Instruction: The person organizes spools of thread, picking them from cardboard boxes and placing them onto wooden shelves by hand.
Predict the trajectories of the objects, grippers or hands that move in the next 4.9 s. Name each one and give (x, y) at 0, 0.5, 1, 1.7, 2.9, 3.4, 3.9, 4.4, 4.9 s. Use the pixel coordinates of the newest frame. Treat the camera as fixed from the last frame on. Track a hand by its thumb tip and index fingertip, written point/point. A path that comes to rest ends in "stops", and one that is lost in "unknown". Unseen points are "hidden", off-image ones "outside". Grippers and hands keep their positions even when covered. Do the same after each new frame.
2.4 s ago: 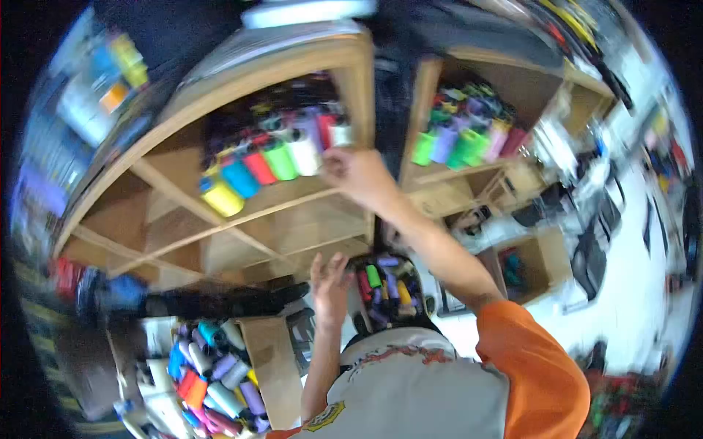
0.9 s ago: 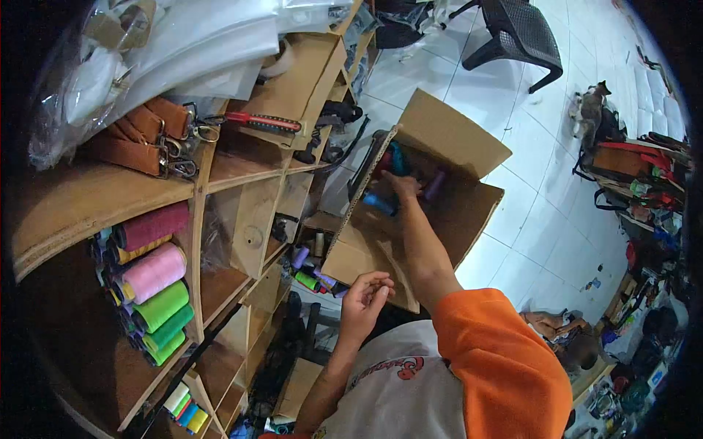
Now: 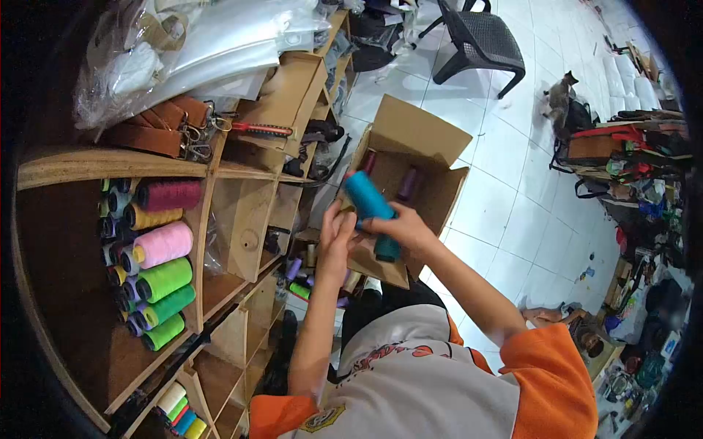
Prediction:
large teal thread spool with red core: (368, 199) (346, 295) (302, 320) (311, 334) (274, 405) outside outside (273, 436) outside
teal thread spool with dark core: (387, 244) (361, 256) (313, 287) (317, 308) hidden (258, 426) (255, 436) (243, 425) (258, 432)
maroon thread spool: (368, 162) (368, 162) (370, 164) (372, 164) outside outside (178, 438) outside outside
lavender thread spool: (410, 183) (410, 183) (402, 178) (395, 172) (250, 388) (257, 432) outside (261, 432) (176, 398)
left hand: (349, 213)/(342, 203) (332, 301)/(349, 261) (291, 334)/(301, 301) (301, 343)/(306, 308) (253, 409)/(253, 377) outside/(245, 426) outside outside/(252, 419) outside/(247, 420)
right hand: (369, 224)/(375, 218) (363, 258)/(351, 218) (390, 165)/(406, 170) (364, 172)/(381, 176) (277, 432)/(262, 411) (186, 419)/(173, 410) (178, 390)/(175, 388) outside/(251, 430) (185, 409)/(168, 402)

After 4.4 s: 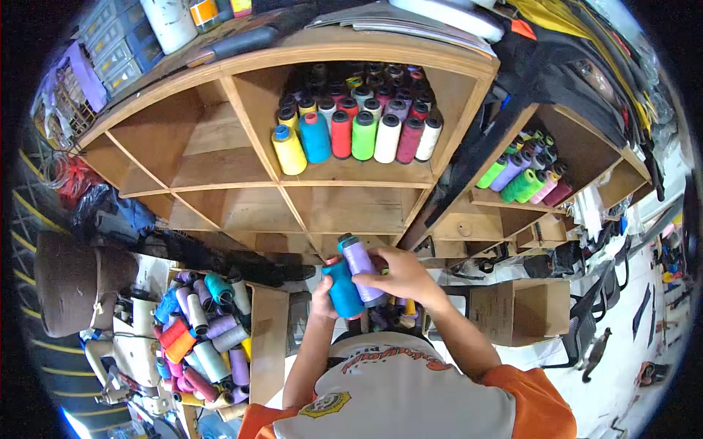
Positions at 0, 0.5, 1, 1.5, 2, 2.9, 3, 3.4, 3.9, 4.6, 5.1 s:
large teal thread spool with red core: (343, 289) (352, 292) (342, 293) (352, 270) (344, 257) (376, 144) (378, 146) (379, 154) (379, 161) stops
teal thread spool with dark core: (346, 241) (368, 266) (355, 266) (383, 225) (404, 152) (408, 158) stops
lavender thread spool: (362, 270) (432, 158) stops
light blue thread spool: hidden hidden hidden hidden hidden hidden hidden hidden hidden (478, 304) (537, 296)
left hand: (323, 277)/(345, 254) (333, 280)/(357, 247) (323, 283)/(348, 248) (337, 264)/(358, 226) (340, 241)/(344, 221) (403, 148)/(366, 123) (400, 149)/(367, 124) (399, 172)/(360, 146) (473, 285)/(482, 280) (486, 294)/(492, 287) (507, 290)/(508, 276)
right hand: (358, 280)/(366, 255) (424, 165)/(448, 150) (421, 165)/(444, 164) (386, 250)/(385, 237) (395, 175)/(419, 167) (446, 238)/(459, 244) (453, 248)/(464, 253) (474, 261)/(481, 267) (574, 302)/(570, 303) (470, 308)/(472, 307) (539, 300)/(542, 301)

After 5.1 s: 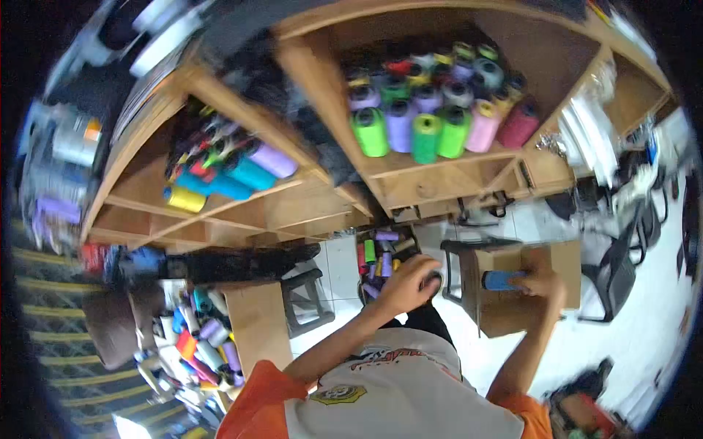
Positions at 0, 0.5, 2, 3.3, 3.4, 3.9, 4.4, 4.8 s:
light blue thread spool: (503, 281) (227, 244) (211, 185) stops
small open cardboard box: (518, 288) (518, 288) (509, 332) (475, 348) stops
lavender thread spool: hidden hidden (387, 262) (387, 262) (387, 262) (370, 260) (202, 198) (201, 189)
bright yellow-orange thread spool: (397, 272) (397, 272) (397, 272) (397, 272) (397, 272) (399, 271) (415, 314) (376, 292)
left hand: (437, 284)/(439, 265) (245, 256)/(223, 244) (287, 282)/(284, 275) (386, 280)/(379, 278) (390, 270)/(380, 267) (374, 273)/(363, 266) (210, 215)/(194, 209) (211, 212)/(194, 209)
right hand: (511, 283)/(521, 282) (252, 302)/(243, 253) (512, 367)/(520, 358) (452, 336)/(457, 330) (430, 313)/(436, 309) (395, 283)/(402, 280) (413, 322)/(413, 322) (377, 305)/(379, 303)

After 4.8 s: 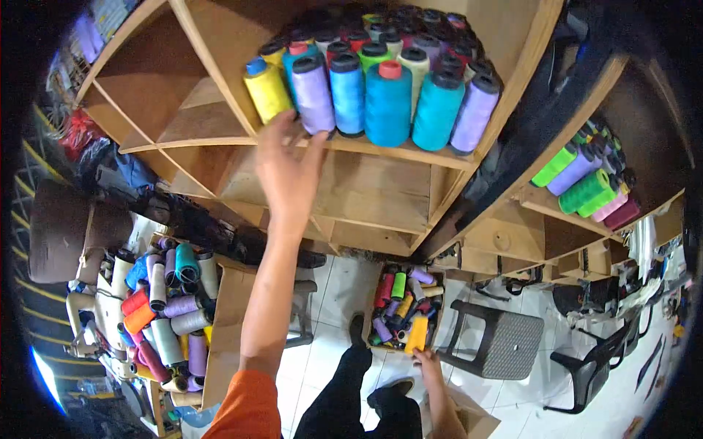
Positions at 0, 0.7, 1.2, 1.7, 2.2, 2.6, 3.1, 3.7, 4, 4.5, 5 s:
lavender thread spool: (313, 95) (321, 111) stops
bright yellow-orange thread spool: (416, 335) (413, 158) (429, 130) (429, 135) (429, 141) stops
golden thread spool with black core: hidden (410, 302) (412, 303) (413, 305) (405, 284) (400, 162) (414, 130) stops
neon green thread spool: (399, 285) (399, 285) (399, 285) (399, 285) (399, 285) (399, 285) (401, 285) (412, 265) (406, 260) (383, 126) hidden
left hand: (316, 134)/(289, 114) (418, 171)/(411, 157) (429, 141)/(422, 132) (419, 166)/(413, 157) (395, 297)/(396, 281) (403, 172)/(396, 159) (413, 140)/(405, 130) (405, 280)/(402, 267) (404, 276)/(399, 262) (388, 137)/(377, 129) (387, 136)/(383, 125)
right hand: (416, 350)/(414, 348) (416, 294)/(429, 287) (400, 303)/(415, 300) (410, 307)/(415, 302) (399, 293)/(412, 277) (400, 277)/(409, 273) (394, 291)/(402, 291) (401, 281)/(421, 265) (399, 277)/(421, 257) (429, 287)/(439, 283) (434, 286)/(444, 290)

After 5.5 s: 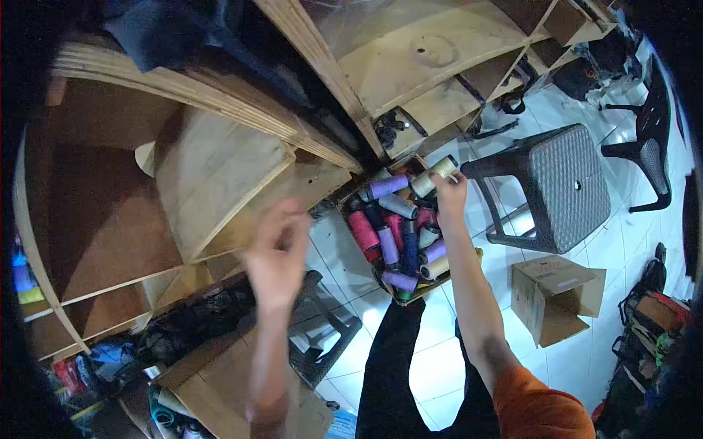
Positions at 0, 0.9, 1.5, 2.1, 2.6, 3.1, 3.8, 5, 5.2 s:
cream thread spool: (434, 176) (218, 192) (163, 100) stops
light purple thread spool: (388, 187) (388, 187) (383, 188) (347, 230) (135, 158) (156, 116) stops
grey thread spool: (398, 205) (398, 205) hidden hidden hidden (389, 201) (278, 196) (145, 133) (145, 131)
tan thread spool: hidden hidden hidden (387, 182) (387, 182) (387, 182) (387, 182) (402, 191) (404, 191)
left hand: (304, 225)/(293, 209) (236, 207)/(225, 187) (169, 104)/(158, 100) (317, 269)/(305, 223) (143, 162)/(135, 156) (157, 115)/(151, 110) (221, 223)/(218, 207) (142, 133)/(139, 137) (145, 140)/(141, 140)
right hand: (433, 174)/(449, 168) (261, 221)/(264, 168) (385, 200)/(393, 168) (347, 255)/(358, 214) (323, 213)/(334, 192) (389, 211)/(399, 192) (287, 192)/(286, 168) (404, 173)/(408, 182) (397, 174)/(405, 183)

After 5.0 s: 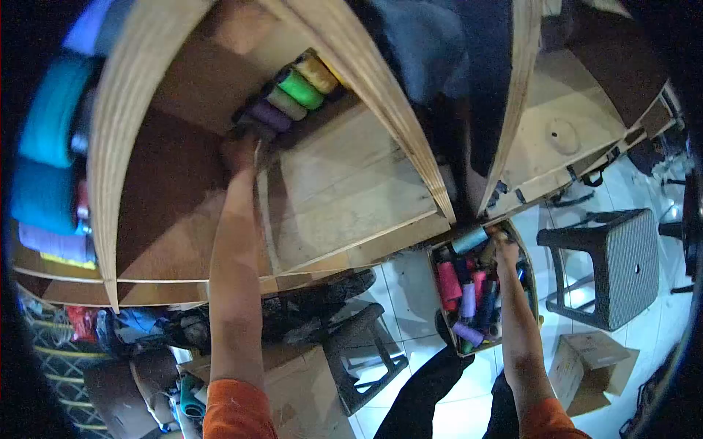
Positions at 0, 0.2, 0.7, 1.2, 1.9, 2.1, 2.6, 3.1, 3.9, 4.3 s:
tan thread spool: (491, 250) (492, 250) (509, 242) (443, 323) (237, 159) (236, 142) (241, 140) stops
navy thread spool: (485, 304) (485, 304) (485, 304) (485, 304) (492, 295) (473, 317) (445, 301) (427, 287) hidden hidden
left hand: (248, 127)/(242, 130) (250, 136)/(244, 134) (372, 260)/(365, 242) (430, 322)/(422, 304) (241, 151)/(229, 158) (240, 131)/(230, 136) (249, 141)/(243, 148) (395, 304)/(388, 261) (352, 92)/(337, 78) (346, 88)/(333, 77)
right hand: (496, 233)/(496, 241) (490, 233)/(494, 242) (516, 249)/(516, 245) (475, 321)/(481, 315) (484, 312)/(493, 292) (472, 331)/(482, 310) (453, 322)/(460, 294) (408, 306)/(445, 229) (516, 304)/(518, 301) (510, 325)/(515, 299)

